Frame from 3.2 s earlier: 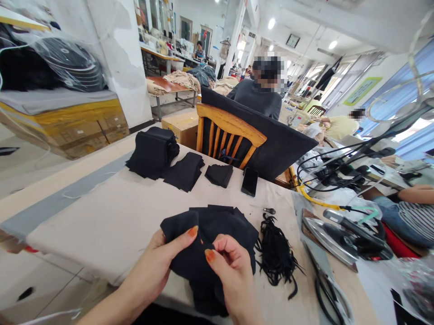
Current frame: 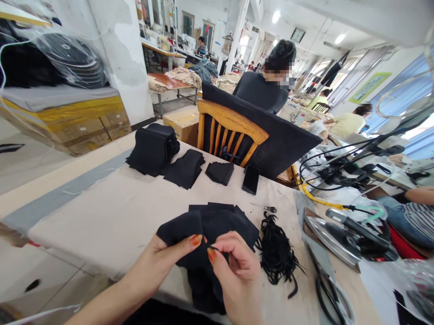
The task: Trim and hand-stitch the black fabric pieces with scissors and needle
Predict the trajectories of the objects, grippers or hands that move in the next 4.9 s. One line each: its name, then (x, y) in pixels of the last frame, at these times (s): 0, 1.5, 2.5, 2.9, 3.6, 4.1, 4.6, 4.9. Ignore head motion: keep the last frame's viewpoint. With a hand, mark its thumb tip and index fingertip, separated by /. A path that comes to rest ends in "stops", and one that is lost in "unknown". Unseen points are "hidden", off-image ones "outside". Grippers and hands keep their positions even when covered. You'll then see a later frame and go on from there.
black fabric piece: (191, 240) (208, 264) (209, 261) (213, 255) (209, 230) (213, 234) stops
left hand: (202, 236)/(201, 242) (199, 271)/(196, 262) (192, 250)/(189, 278) (196, 247)/(209, 268) (218, 244)/(219, 236) (217, 251)/(215, 239) (214, 259)/(218, 242) (213, 254)/(217, 238)
right hand: (214, 250)/(211, 254) (216, 264)/(209, 269) (226, 262)/(224, 263) (225, 253)/(226, 263) (217, 256)/(214, 264) (228, 242)/(220, 251) (222, 247)/(219, 255) (228, 242)/(224, 251)

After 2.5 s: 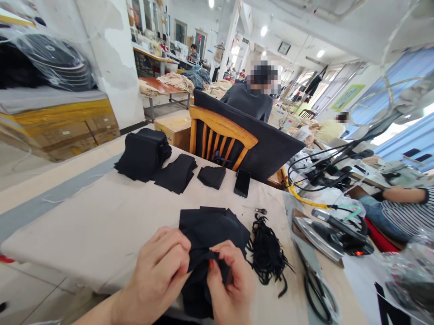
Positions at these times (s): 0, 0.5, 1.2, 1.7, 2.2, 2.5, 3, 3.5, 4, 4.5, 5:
black fabric piece: (199, 262) (204, 256) (200, 233) (204, 236) (204, 239) (205, 237) (208, 230) (207, 238) (209, 239) (209, 242) (204, 235)
left hand: (183, 252)/(179, 279) (187, 249)/(199, 269) (208, 245)/(210, 238) (207, 252)/(205, 241) (205, 260)/(209, 243) (204, 255)/(208, 240) (206, 246)/(206, 234) (204, 251)/(203, 235) (197, 238)/(191, 229) (209, 235)/(201, 251) (205, 237)/(195, 242)
right hand: (216, 263)/(213, 262) (215, 254)/(216, 263) (208, 257)/(205, 265) (219, 244)/(211, 253) (213, 249)/(210, 257) (219, 244)/(215, 252) (220, 239)/(216, 250) (216, 239)/(216, 250) (218, 246)/(213, 253) (215, 248)/(210, 260) (218, 241)/(217, 243)

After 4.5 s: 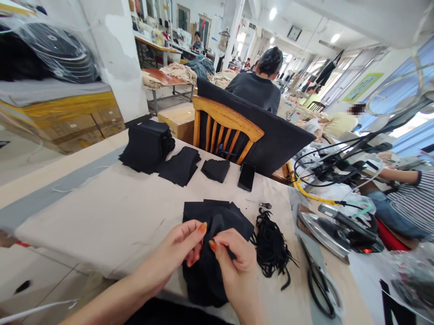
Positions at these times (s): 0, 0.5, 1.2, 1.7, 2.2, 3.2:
black fabric piece: (212, 235) (207, 228) (203, 228) (204, 230) (209, 227) (228, 227)
left hand: (212, 228)/(204, 243) (208, 229)/(197, 234) (203, 228)/(191, 240) (203, 224)/(192, 231) (203, 240)/(202, 246) (218, 242)/(211, 236)
right hand: (218, 241)/(213, 252) (221, 234)/(220, 236) (215, 237)/(210, 244) (218, 230)/(215, 241) (219, 233)/(217, 237) (235, 242)/(234, 241)

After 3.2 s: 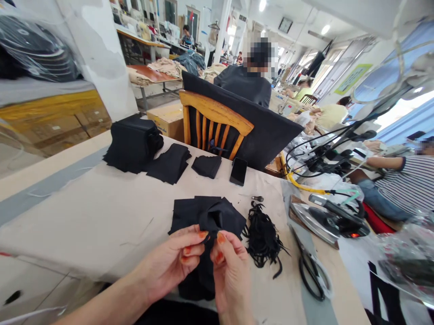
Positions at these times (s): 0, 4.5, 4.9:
black fabric piece: (214, 222) (229, 220) (230, 230)
large tailor's scissors: (309, 262) (298, 264) (295, 266)
left hand: (204, 238)/(198, 232) (227, 225)/(217, 213) (209, 226)/(212, 222)
right hand: (221, 236)/(220, 236) (293, 269)/(298, 278) (250, 246)/(249, 228)

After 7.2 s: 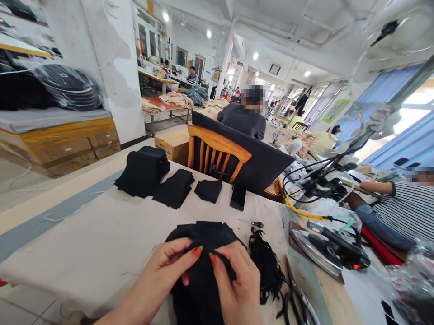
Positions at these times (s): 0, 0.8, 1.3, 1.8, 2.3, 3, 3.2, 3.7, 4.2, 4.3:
black fabric piece: (202, 255) (204, 262) (207, 271) (207, 275) (204, 278) (201, 272) (199, 269) (197, 268) (190, 265) (189, 268)
left hand: (203, 248)/(196, 268) (196, 255)/(193, 271) (195, 261)/(201, 275) (198, 260)/(195, 273) (195, 265)/(192, 268) (193, 261)/(187, 271) (191, 252)/(187, 260) (184, 258)/(181, 265) (193, 248)/(195, 252) (191, 249)/(196, 242)
right hand: (219, 259)/(211, 262) (211, 265)/(202, 263) (209, 265)/(203, 267) (208, 274)/(207, 270) (203, 271)/(202, 273) (216, 249)/(217, 248) (214, 248)/(213, 246) (214, 240)/(216, 257) (203, 243)/(202, 260) (201, 247)/(197, 256)

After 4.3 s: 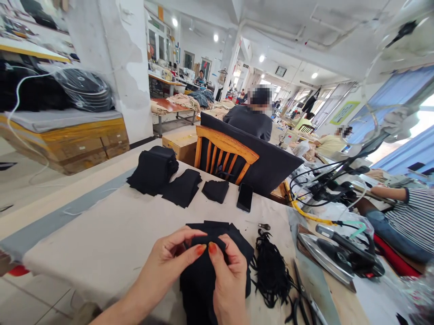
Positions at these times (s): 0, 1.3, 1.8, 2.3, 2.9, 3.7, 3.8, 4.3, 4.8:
black fabric piece: (202, 264) hidden hidden (213, 256) (208, 267) (207, 266) (206, 266) (203, 263) (203, 271)

